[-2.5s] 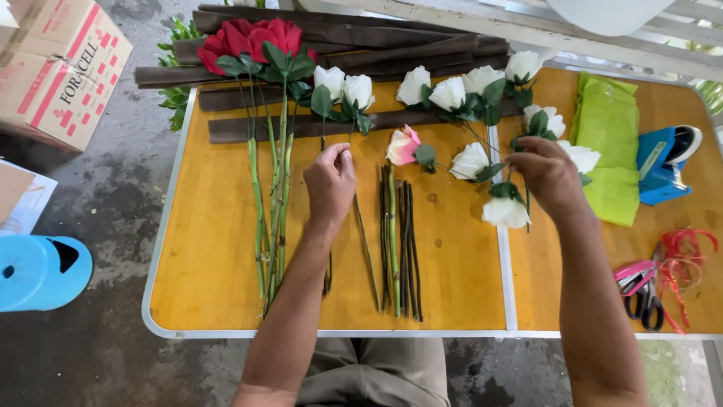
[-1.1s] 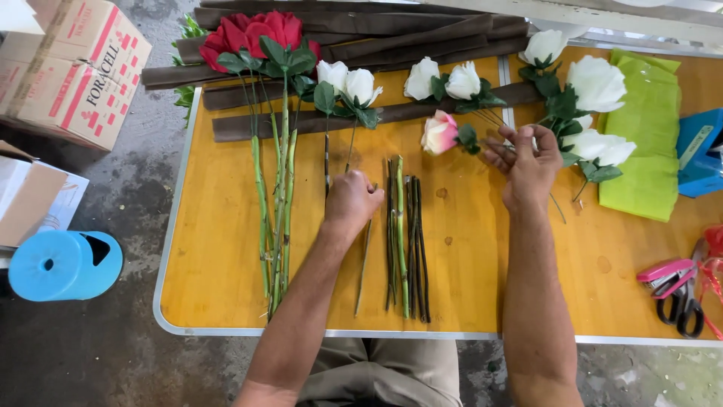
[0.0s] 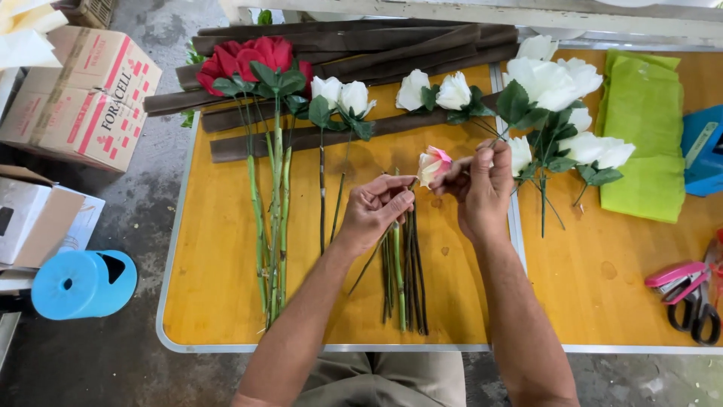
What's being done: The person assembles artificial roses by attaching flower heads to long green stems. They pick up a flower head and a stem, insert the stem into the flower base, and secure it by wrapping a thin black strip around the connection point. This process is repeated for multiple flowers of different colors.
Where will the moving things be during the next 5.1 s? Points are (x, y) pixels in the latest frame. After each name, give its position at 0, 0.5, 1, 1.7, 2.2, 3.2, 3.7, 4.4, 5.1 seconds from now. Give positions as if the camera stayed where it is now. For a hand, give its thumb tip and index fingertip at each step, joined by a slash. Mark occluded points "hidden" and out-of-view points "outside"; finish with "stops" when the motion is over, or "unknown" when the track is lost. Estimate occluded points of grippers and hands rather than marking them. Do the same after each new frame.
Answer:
white artificial rose: (540, 85) (601, 103) (578, 106) (574, 84) (572, 83) (506, 70) (512, 89) (473, 97) (465, 107)
thin olive-brown stem: (376, 249) (391, 249) (387, 250) (391, 246) (392, 246) (385, 254) (387, 253) (390, 254) (385, 257)
left hand: (410, 195)/(412, 180) (416, 223)/(428, 211) (414, 201)/(421, 182) (418, 201)/(427, 185) (418, 202)/(427, 186) (420, 202)/(424, 194) (423, 202)/(425, 194) (422, 203)/(423, 195) (419, 196)/(421, 202)
right hand: (491, 152)/(481, 148) (500, 154)/(490, 149) (463, 158)/(459, 159) (449, 160)/(448, 158) (448, 163)/(446, 161) (427, 176)/(435, 189) (452, 159)/(449, 158) (443, 160)/(441, 161) (434, 168)/(435, 174)

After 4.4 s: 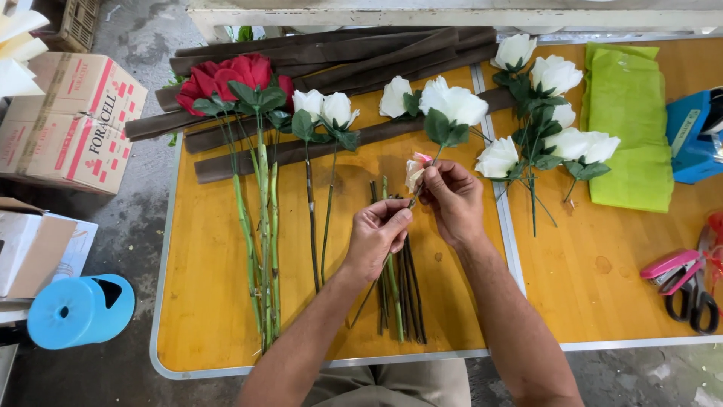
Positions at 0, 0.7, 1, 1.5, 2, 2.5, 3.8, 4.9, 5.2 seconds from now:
white artificial rose: (453, 105) (447, 115) (435, 120) (432, 126) (434, 123) (417, 125) (323, 112) stops
white artificial rose: (497, 158) (497, 158) (497, 158) (497, 158) (497, 158) (497, 158) (497, 158) (514, 121) (653, 74)
thin olive-brown stem: (381, 269) (376, 272) (375, 275) (375, 270) (377, 273) (374, 266) (320, 253) (316, 229) (316, 229)
left hand: (410, 213)/(412, 205) (406, 207)/(409, 213) (404, 205)/(408, 211) (403, 201)/(407, 206) (404, 206)/(407, 208) (397, 199)/(400, 201) (332, 187)/(330, 179) (355, 180)/(359, 175) (354, 181)/(359, 175)
right hand: (428, 169)/(426, 170) (420, 178)/(422, 183) (409, 181)/(412, 188) (409, 179)/(412, 184) (412, 179)/(413, 182) (407, 180)/(402, 194) (411, 184)/(402, 195) (534, 138)/(533, 127) (642, 111)/(653, 108)

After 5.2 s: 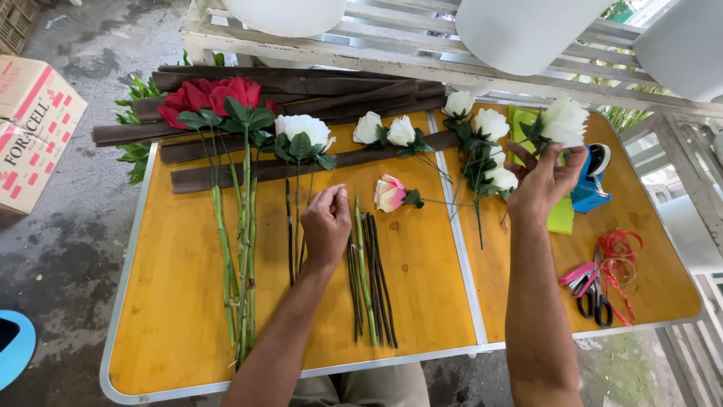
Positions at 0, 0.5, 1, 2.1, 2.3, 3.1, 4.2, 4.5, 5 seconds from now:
white artificial rose: (563, 122) (437, 156) (411, 166) (436, 139) (453, 139) (457, 135) (484, 138) (486, 138) (440, 139)
dark brown stem: hidden hidden hidden hidden (379, 279) (388, 259) (365, 260) (366, 257) (363, 262)
dark crooked stem: (383, 280) (383, 280) (383, 280) (401, 274) stops
left hand: (341, 191)/(344, 187) (349, 213)/(346, 217) (374, 211)/(379, 217) (386, 215)/(387, 211) (388, 228)/(381, 225) (381, 212)/(384, 217) (391, 213)/(402, 209) stops
right hand: (558, 147)/(564, 145) (435, 177)/(436, 168) (415, 185)/(418, 176) (414, 184)/(405, 189) (420, 184)/(419, 181) (418, 184)/(420, 181) (422, 189)/(425, 190) (423, 188)/(424, 189) (400, 196)/(403, 199)

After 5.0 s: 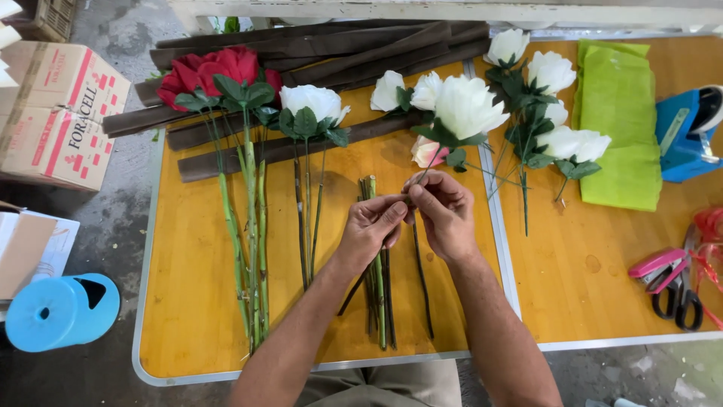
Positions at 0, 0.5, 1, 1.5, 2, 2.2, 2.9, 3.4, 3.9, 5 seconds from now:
white artificial rose: (468, 109) (468, 116) (462, 123) (458, 130) (443, 131) (442, 133) (425, 136) (425, 128) (259, 96) (276, 114)
dark brown stem: (372, 262) (371, 270) (375, 269) (378, 269) (378, 270) (377, 270) (376, 271) (372, 271) (287, 258) (292, 230)
left hand: (404, 204)/(414, 195) (406, 207)/(418, 200) (405, 203)/(417, 206) (406, 202)/(415, 200) (407, 203)/(416, 203) (406, 204)/(415, 204) (403, 201)/(409, 203) (397, 190)/(402, 189) (283, 172)/(275, 162) (368, 205)/(365, 205)
right hand: (416, 185)/(420, 188) (434, 172)/(429, 174) (426, 174)/(421, 181) (428, 172)/(424, 178) (417, 176)/(413, 182) (416, 179)/(412, 185) (407, 183)/(404, 187) (407, 180)/(396, 196) (431, 173)/(411, 190) (466, 140)/(470, 134)

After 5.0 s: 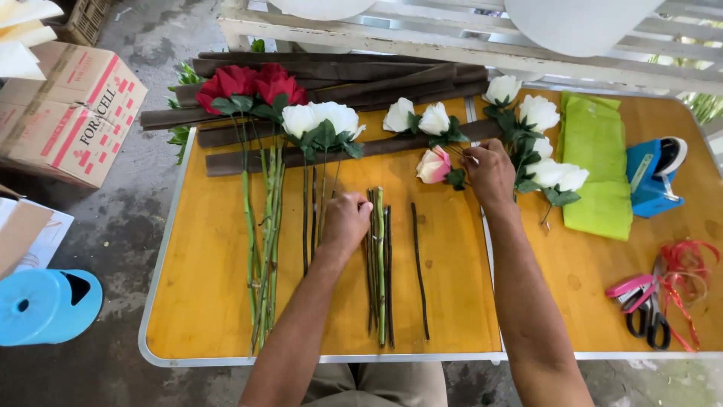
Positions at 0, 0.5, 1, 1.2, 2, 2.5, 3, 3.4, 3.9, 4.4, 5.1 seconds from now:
white artificial rose: (399, 115) (450, 51) (465, 92) (446, 95) (455, 104) (477, 98) (554, 96) (549, 100) (535, 90) (531, 91) (504, 102)
thin dark stem: (369, 266) (369, 266) (369, 266) (369, 266) (364, 256) (354, 266) (378, 264) (378, 262) (379, 261) (379, 262) (382, 271)
left hand: (372, 207)/(370, 208) (368, 208)/(366, 216) (364, 208)/(360, 206) (363, 208)/(360, 205) (364, 201)/(361, 206) (375, 203)/(374, 205) (418, 206)/(426, 195) (419, 211)/(423, 201) (421, 212)/(425, 203) (421, 209)/(425, 203) (423, 213)/(428, 209)
right hand: (463, 158)/(466, 153) (485, 137)/(484, 137) (432, 185)/(429, 186) (426, 184)/(424, 184) (433, 183)/(429, 182) (428, 185)/(429, 178) (456, 177)/(456, 170) (449, 182)/(452, 173) (445, 182)/(445, 176) (443, 183)/(444, 177) (449, 177)/(443, 175)

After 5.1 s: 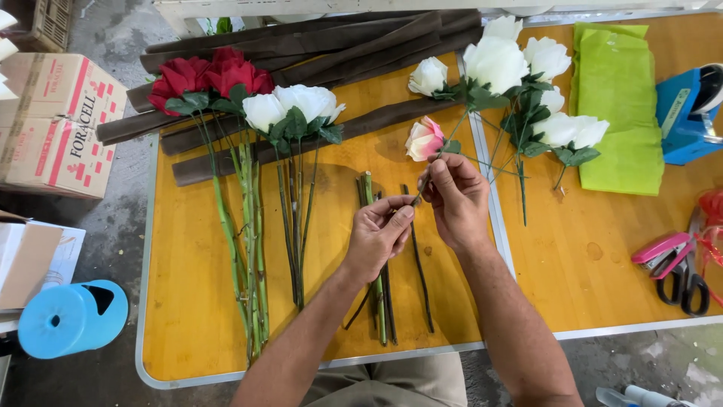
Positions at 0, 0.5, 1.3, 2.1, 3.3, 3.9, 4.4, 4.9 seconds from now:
white artificial rose: (495, 64) (473, 70) (466, 85) (439, 92) (435, 102) (428, 105) (406, 79) (232, 86)
thin dark stem: (377, 271) (377, 276) (375, 272) (377, 275) (376, 277) (374, 278) (363, 272) (272, 274)
left hand: (411, 209)/(417, 202) (410, 209)/(416, 202) (404, 201)/(410, 199) (404, 202)/(409, 202) (401, 202)/(404, 201) (398, 203)/(401, 202) (377, 189)/(379, 190) (259, 186)/(254, 182)
right hand: (438, 164)/(431, 162) (431, 164)/(428, 170) (422, 166)/(416, 167) (414, 169)/(410, 172) (410, 172)/(411, 176) (404, 174)/(407, 180) (413, 170)/(400, 169) (539, 139)/(526, 134)

